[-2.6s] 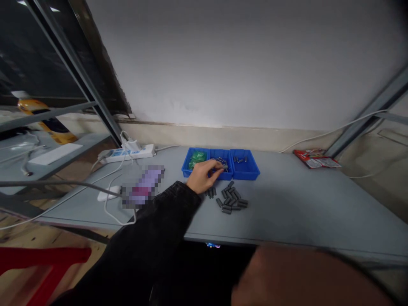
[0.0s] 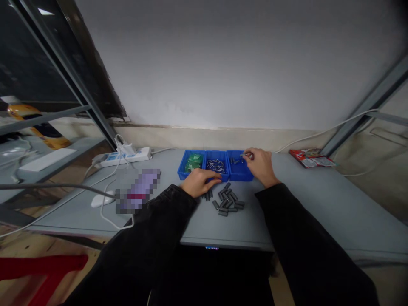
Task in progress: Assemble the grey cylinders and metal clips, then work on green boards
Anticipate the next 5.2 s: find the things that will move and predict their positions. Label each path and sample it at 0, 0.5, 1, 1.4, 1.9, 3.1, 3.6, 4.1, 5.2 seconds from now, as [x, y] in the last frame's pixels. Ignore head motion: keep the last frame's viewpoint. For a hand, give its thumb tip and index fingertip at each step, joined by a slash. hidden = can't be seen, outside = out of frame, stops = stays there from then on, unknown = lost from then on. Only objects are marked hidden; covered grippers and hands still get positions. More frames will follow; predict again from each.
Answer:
left hand: [221, 181]/[223, 180] [225, 190]/[230, 183] [227, 192]/[231, 186] [226, 190]/[228, 190] [226, 191]/[228, 189] [222, 186]/[224, 182] [224, 184]/[226, 181] [217, 171]/[216, 168] [216, 169]/[217, 166]
right hand: [245, 156]/[243, 154] [240, 161]/[234, 156] [238, 160]/[233, 159] [237, 160]/[233, 160] [238, 160]/[233, 160] [237, 160]/[233, 161] [229, 161]/[228, 163] [221, 172]/[216, 170] [220, 169]/[218, 169]

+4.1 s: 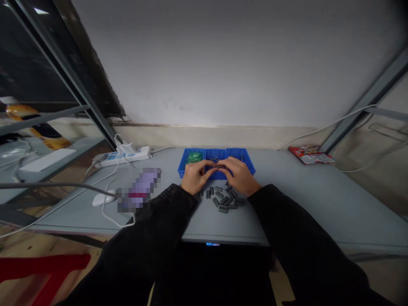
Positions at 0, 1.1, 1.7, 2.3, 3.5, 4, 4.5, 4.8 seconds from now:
small grey cylinder: [215, 166] [217, 164] [216, 165] [218, 165] [217, 165] [218, 165] [232, 156] hidden
left hand: [217, 168]/[215, 166] [215, 167]/[216, 164] [215, 167]/[216, 164] [215, 167]/[217, 164] [216, 167]/[216, 164] [216, 167]/[216, 164] [217, 173]/[219, 172] [223, 186]/[225, 182]
right hand: [220, 169]/[215, 168] [219, 166]/[218, 167] [219, 166]/[217, 167] [219, 167]/[216, 164] [220, 166]/[217, 169] [219, 166]/[217, 168] [233, 155]/[231, 155] [239, 159]/[237, 159]

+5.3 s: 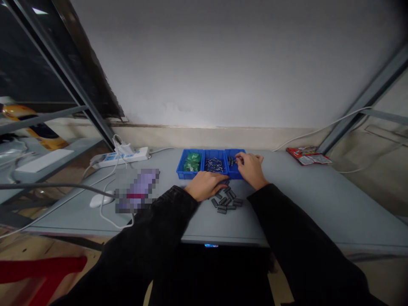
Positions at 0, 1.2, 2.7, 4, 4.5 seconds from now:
left hand: [226, 186]/[230, 178] [222, 188]/[224, 183] [213, 168]/[215, 164] stops
right hand: [239, 158]/[235, 159] [231, 159]/[227, 161] [220, 166]/[215, 167] stops

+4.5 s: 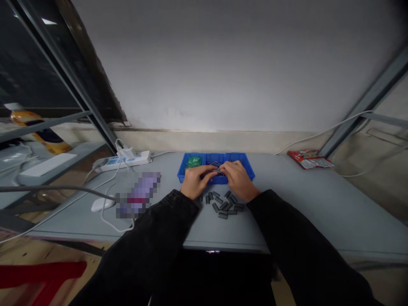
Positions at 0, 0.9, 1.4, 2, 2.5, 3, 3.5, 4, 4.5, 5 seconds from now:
small grey cylinder: [218, 170] [232, 158] hidden hidden hidden hidden hidden hidden hidden hidden
small grey cylinder: [201, 199] [201, 199] [201, 199] [201, 199] [203, 194] [221, 163] [221, 169] stops
left hand: [217, 173]/[217, 169] [218, 175]/[220, 173] [224, 192]/[227, 188] [212, 186]/[214, 185] [202, 200]/[206, 192] [220, 168]/[219, 156] [220, 175]/[221, 168] [217, 171]/[218, 167] stops
right hand: [222, 170]/[219, 173] [233, 159]/[231, 158] [241, 162]/[238, 159] [239, 159]/[235, 159] [237, 160]/[233, 160] [223, 169]/[223, 174] [220, 171]/[218, 172] [223, 169]/[219, 169] [223, 169]/[221, 162] [223, 169]/[220, 172]

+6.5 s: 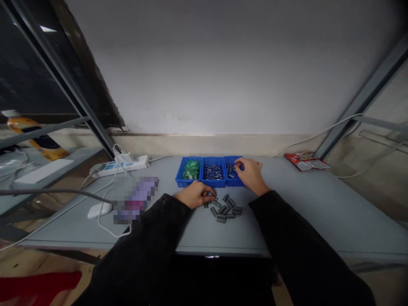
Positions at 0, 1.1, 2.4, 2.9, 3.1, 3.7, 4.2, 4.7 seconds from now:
left hand: [214, 199]/[216, 198] [217, 172]/[219, 166] [216, 176]/[216, 173] [216, 176]/[215, 173] [216, 176]/[215, 174] [216, 177]/[217, 174] [215, 174]/[216, 172] [215, 174]/[216, 171]
right hand: [238, 167]/[234, 165] [223, 169]/[218, 168] [221, 174]/[216, 172] [220, 174]/[215, 173] [220, 174]/[215, 173] [220, 172]/[218, 176] [219, 173]/[216, 173] [219, 174]/[215, 169]

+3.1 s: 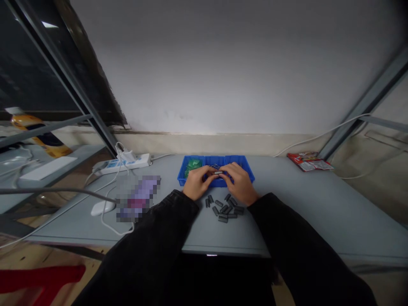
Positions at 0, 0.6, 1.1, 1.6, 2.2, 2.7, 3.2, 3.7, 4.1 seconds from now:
small grey cylinder: [218, 173] [219, 172] [218, 171] [219, 171] [220, 172] [235, 168] hidden hidden hidden
left hand: [218, 176]/[217, 173] [218, 177]/[219, 173] [217, 174]/[217, 171] [217, 173]/[217, 170] [217, 174]/[218, 170] [226, 197]/[234, 192] [225, 199]/[234, 194] [220, 179]/[219, 173] [218, 178]/[221, 172]
right hand: [222, 173]/[216, 173] [222, 172]/[220, 176] [221, 173]/[218, 173] [221, 174]/[217, 168] [223, 170]/[221, 176] [237, 166]/[237, 167] [238, 163]/[234, 164] [219, 176]/[222, 179] [220, 176]/[221, 179]

